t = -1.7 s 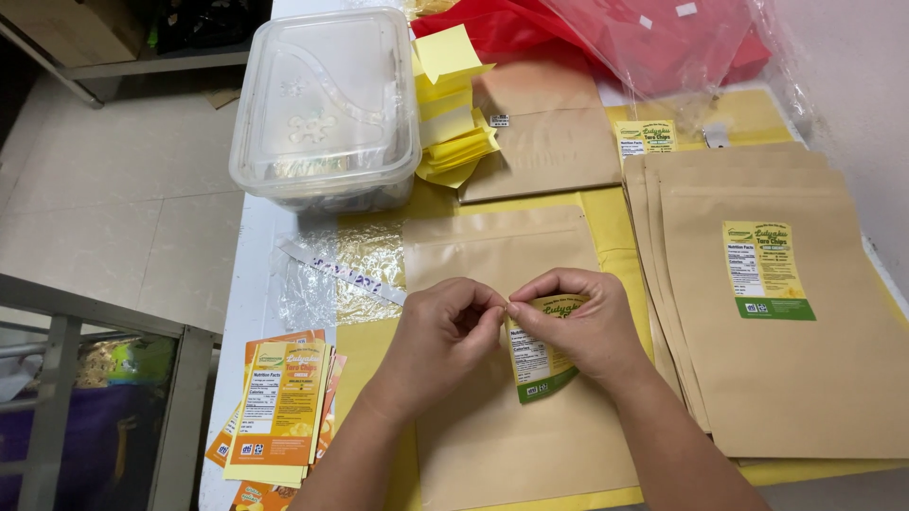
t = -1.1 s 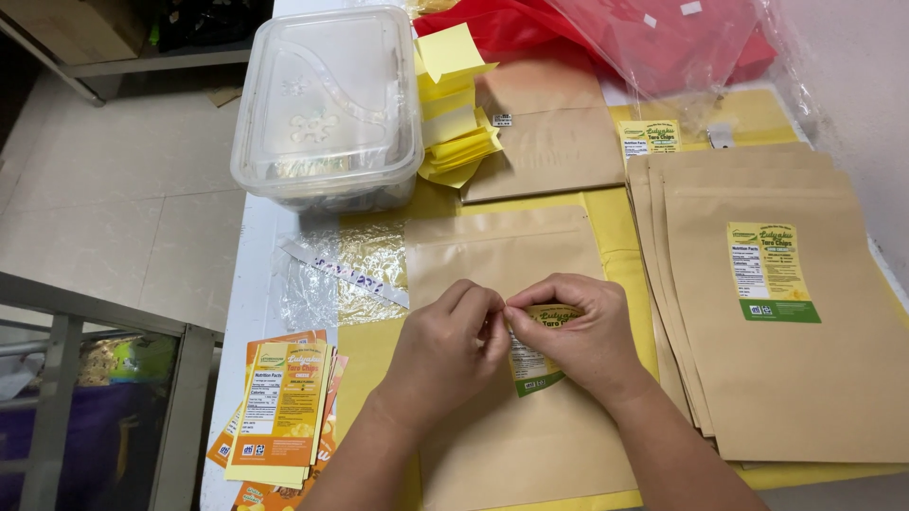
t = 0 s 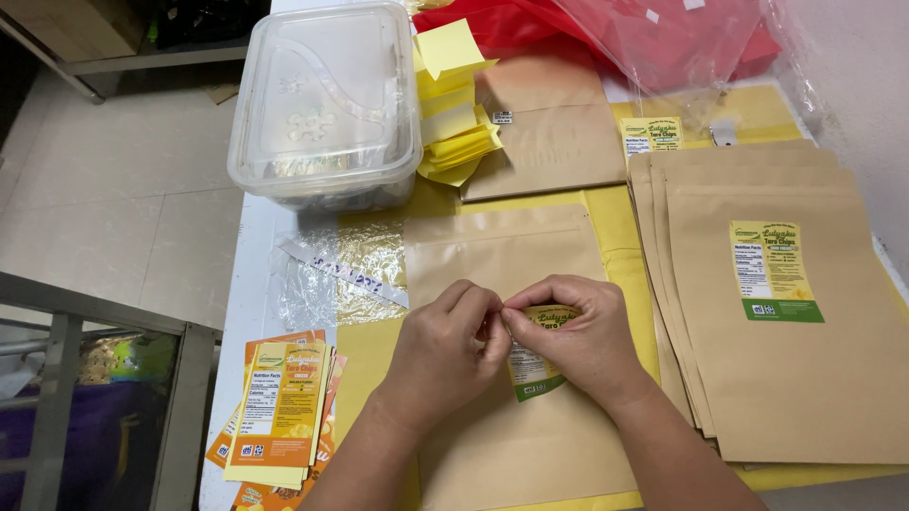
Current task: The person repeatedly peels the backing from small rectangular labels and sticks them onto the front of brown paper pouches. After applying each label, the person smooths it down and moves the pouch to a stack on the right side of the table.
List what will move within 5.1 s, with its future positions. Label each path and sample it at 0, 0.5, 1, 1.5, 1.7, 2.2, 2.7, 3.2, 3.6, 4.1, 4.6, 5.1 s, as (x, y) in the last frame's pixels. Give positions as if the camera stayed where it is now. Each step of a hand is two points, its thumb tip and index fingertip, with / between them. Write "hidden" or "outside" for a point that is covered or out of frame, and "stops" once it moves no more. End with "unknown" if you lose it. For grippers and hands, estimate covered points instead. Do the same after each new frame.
yellow and green label: (540, 352) (549, 360) (545, 353) (538, 352) (538, 352) (547, 361) (550, 363) (522, 327) (494, 286) (506, 267) (509, 265) (503, 253)
yellow label backing paper: hidden hidden hidden hidden hidden hidden hidden hidden (491, 272) (504, 261) (487, 263) (500, 250)
left hand: (494, 316)/(496, 319) (503, 321)/(512, 326) (501, 319)/(503, 322) (495, 319)/(497, 320) (493, 318)/(496, 322) (498, 319)/(501, 331) (501, 321)/(502, 336) (485, 310)/(491, 322) (513, 319)/(515, 332) (501, 304)/(490, 317) (474, 283)/(479, 277) (471, 278)/(477, 287)
right hand: (504, 315)/(505, 305) (512, 319)/(518, 307) (510, 317)/(516, 307) (504, 315)/(509, 305) (506, 316)/(509, 306) (510, 322)/(514, 312) (511, 329)/(515, 317) (497, 315)/(529, 249) (511, 311)/(523, 301) (509, 309)/(513, 302) (524, 293)/(520, 277) (539, 335)/(524, 246)

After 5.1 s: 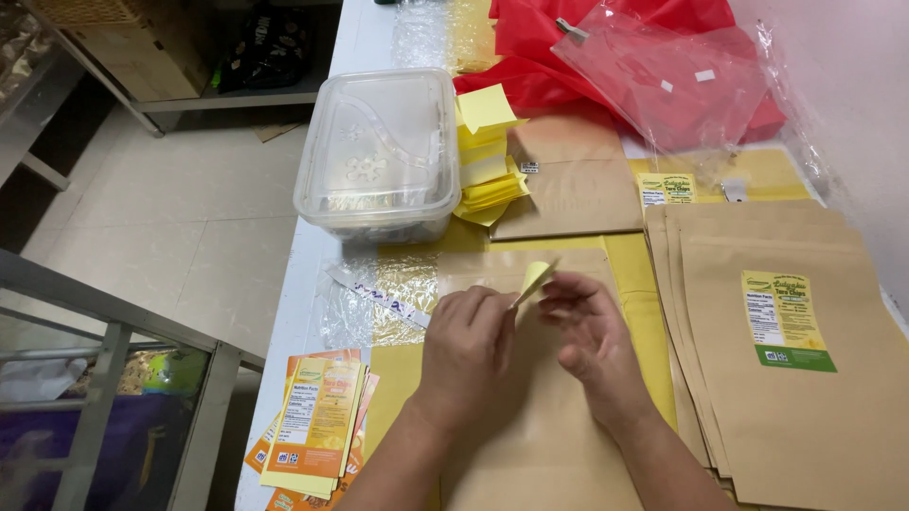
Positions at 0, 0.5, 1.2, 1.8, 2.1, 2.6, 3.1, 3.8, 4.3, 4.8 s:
yellow and green label: (535, 284) (544, 351) (535, 348) (536, 349) (532, 346) (532, 349) (537, 347) (541, 329) (535, 348) (525, 359)
yellow label backing paper: (533, 281) hidden hidden hidden hidden hidden hidden hidden outside (505, 66)
left hand: (505, 305)/(511, 313) (534, 336)/(530, 331) (501, 333)/(492, 321) (504, 332)/(508, 323) (498, 341)/(510, 311) (472, 386)/(479, 365) (492, 424)/(529, 401) (501, 353)/(505, 354) (563, 482)/(559, 491) (475, 106)/(488, 109)
right hand: (568, 356)/(553, 279) (526, 337)/(541, 337) (548, 326)/(567, 307) (549, 331)/(547, 322) (554, 335)/(533, 310) (555, 320)/(547, 309) (502, 310)/(505, 310) (502, 315)/(513, 305) (503, 310)/(514, 306) (506, 382)/(502, 324)

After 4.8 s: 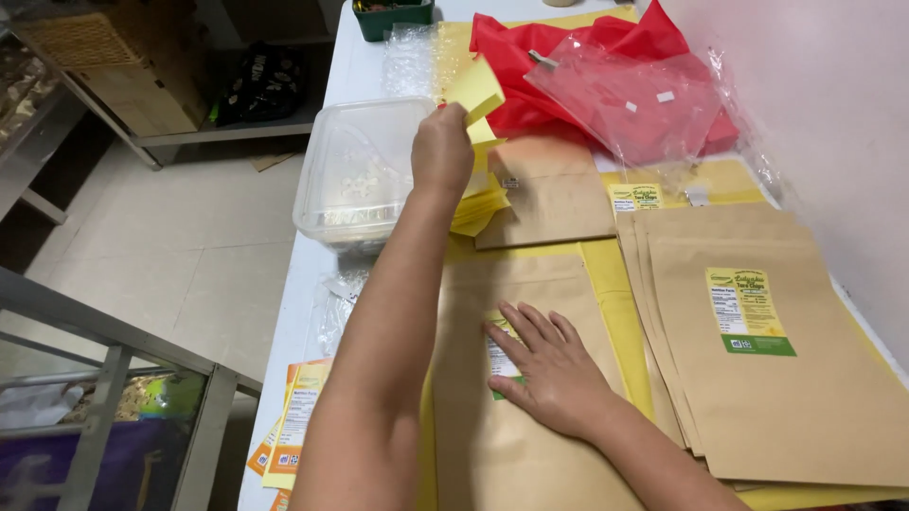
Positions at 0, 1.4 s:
yellow and green label: (508, 356) (505, 338)
brown paper pouch: (528, 395) (515, 369)
yellow label backing paper: (474, 94) (465, 142)
left hand: (452, 129)/(465, 132) (457, 412)/(436, 361)
right hand: (491, 378)/(486, 325) (594, 374)/(609, 318)

